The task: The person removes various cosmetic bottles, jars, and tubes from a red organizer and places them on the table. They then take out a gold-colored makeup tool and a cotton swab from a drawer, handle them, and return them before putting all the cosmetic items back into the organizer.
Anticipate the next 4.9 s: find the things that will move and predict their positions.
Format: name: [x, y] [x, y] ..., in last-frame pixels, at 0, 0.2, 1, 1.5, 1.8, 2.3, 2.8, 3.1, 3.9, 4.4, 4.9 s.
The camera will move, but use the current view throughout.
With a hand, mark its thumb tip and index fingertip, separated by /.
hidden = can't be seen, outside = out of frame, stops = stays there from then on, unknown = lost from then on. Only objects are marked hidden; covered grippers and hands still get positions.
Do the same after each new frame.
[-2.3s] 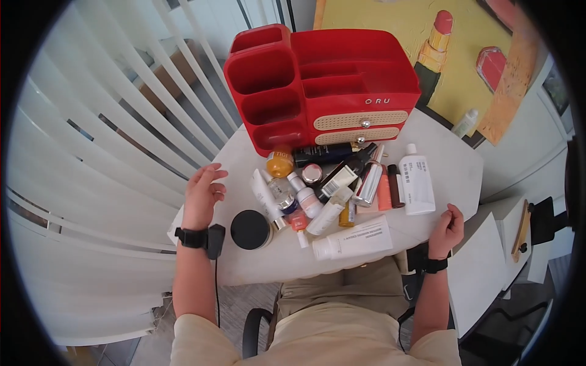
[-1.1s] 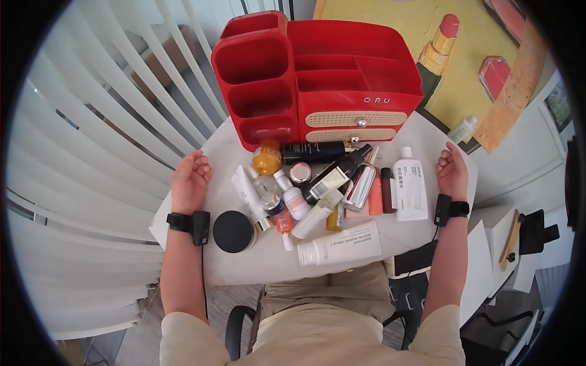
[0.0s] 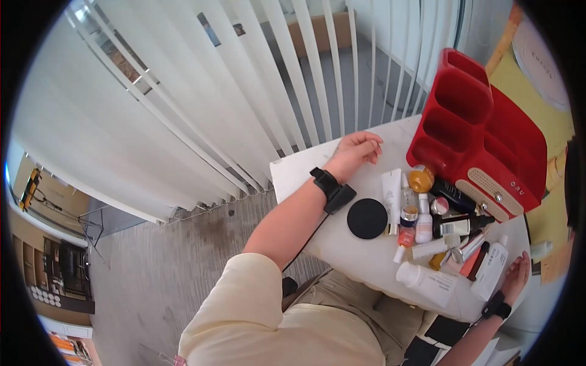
left hand: [374, 143]/[380, 143] [374, 143]/[381, 143] [369, 139]/[377, 139] [368, 139]/[376, 138] [369, 141]/[377, 139] [369, 140]/[377, 139] [370, 140]/[378, 139] [372, 138]/[379, 140] [364, 135]/[373, 131] [369, 139]/[377, 142] [368, 139]/[372, 152]

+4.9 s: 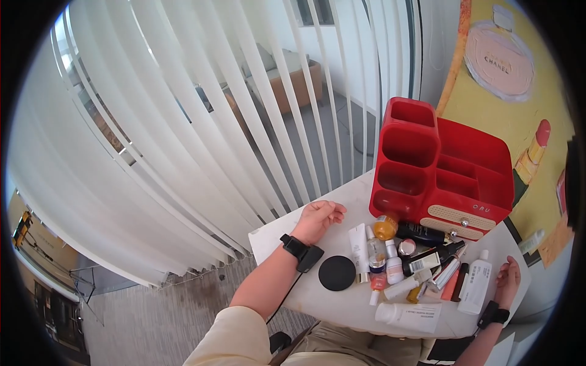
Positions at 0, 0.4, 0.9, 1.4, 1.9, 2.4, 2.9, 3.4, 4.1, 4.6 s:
clear flat bottle with white label: [407, 285] [407, 285] [407, 285] [407, 285] [407, 285] [407, 285] [407, 285] [407, 285] [405, 288] [425, 273]
left hand: [330, 203]/[334, 213] [332, 202]/[339, 201] stops
right hand: [514, 263]/[509, 257] [512, 264]/[509, 258] [499, 260]/[495, 260] [499, 239]/[497, 243] [470, 261]/[462, 267] [448, 326]/[445, 322] [440, 325]/[439, 322] [427, 299]/[431, 282] [417, 292]/[418, 281] [428, 284]/[442, 245]

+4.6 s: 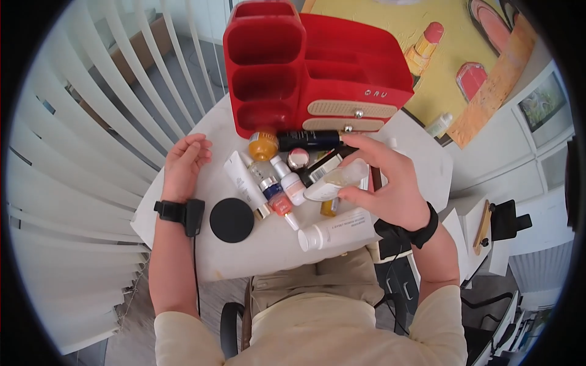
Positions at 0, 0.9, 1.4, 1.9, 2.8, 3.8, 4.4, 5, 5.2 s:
clear flat bottle with white label: [335, 181] [327, 33] stops
left hand: [196, 143]/[204, 137] [199, 143]/[206, 138] [201, 145]/[207, 138] [199, 143]/[206, 137] [194, 145]/[200, 137] [185, 143]/[195, 159] [202, 140]/[208, 134] [272, 153]/[276, 120] [274, 153]/[279, 118]
right hand: [346, 192]/[345, 141] [331, 33]/[329, 10] [332, 31]/[333, 7] [374, 35]/[375, 14] [445, 151]/[438, 144] [442, 152]/[437, 164] [440, 149]/[433, 155] stops

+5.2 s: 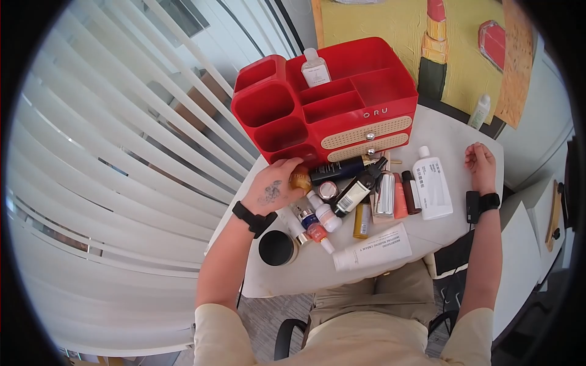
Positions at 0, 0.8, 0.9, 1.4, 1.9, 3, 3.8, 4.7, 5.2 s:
round gold jar: [299, 179] [289, 177] [273, 163] [244, 68] [251, 73] [262, 79] stops
left hand: [300, 191]/[299, 160] [290, 194]/[287, 157] [280, 184]/[272, 142] [253, 73]/[238, 56] [255, 74]/[246, 64] [238, 185]/[244, 181] [231, 187]/[242, 179] stops
right hand: [477, 142]/[470, 150] [476, 143]/[470, 151] [475, 143]/[470, 151] [474, 143]/[469, 152] [474, 141]/[469, 151] [477, 141]/[468, 141] [404, 162]/[401, 156] [368, 166]/[367, 163] [358, 163]/[355, 152]

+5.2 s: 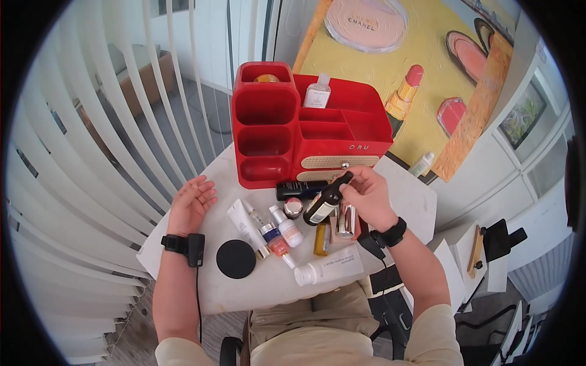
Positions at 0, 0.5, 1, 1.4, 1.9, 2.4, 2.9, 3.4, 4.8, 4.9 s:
dark spray bottle with white label: [325, 202] [337, 54] [306, 72] [313, 78] [306, 78] stops
shiny silver bottle: [346, 220] [346, 220] [346, 220] [346, 220] [346, 220] [347, 215] [352, 213] [394, 114] [327, 69] [327, 69]
right hand: [342, 186]/[341, 176] [365, 35]/[371, 30] [312, 57]/[319, 52] [317, 65]/[324, 62] [321, 65]/[328, 56] [353, 189]/[361, 196] [354, 186]/[357, 198] [420, 105]/[413, 111] [405, 196]/[401, 188] [406, 225]/[403, 218]

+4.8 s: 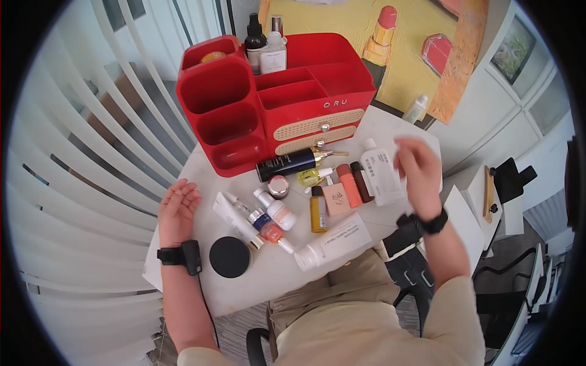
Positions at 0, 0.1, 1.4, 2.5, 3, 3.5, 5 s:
coral bottle with white cap: [274, 234] [274, 234] [274, 234] [277, 235] [346, 238] [373, 222] [381, 218]
small yellow-green bottle with white cap: [311, 177] [311, 177] [311, 177] [311, 177] [311, 177] hidden [259, 77]
clear bottle with blue and silver cap: [256, 217] [256, 217] [256, 217] [262, 220] hidden hidden [273, 215]
right hand: [401, 151]/[394, 142] [409, 183]/[404, 175] [378, 222]/[378, 212] [300, 248]/[301, 243] [363, 246]/[368, 236] [393, 223]/[391, 215] [397, 220]/[396, 214]

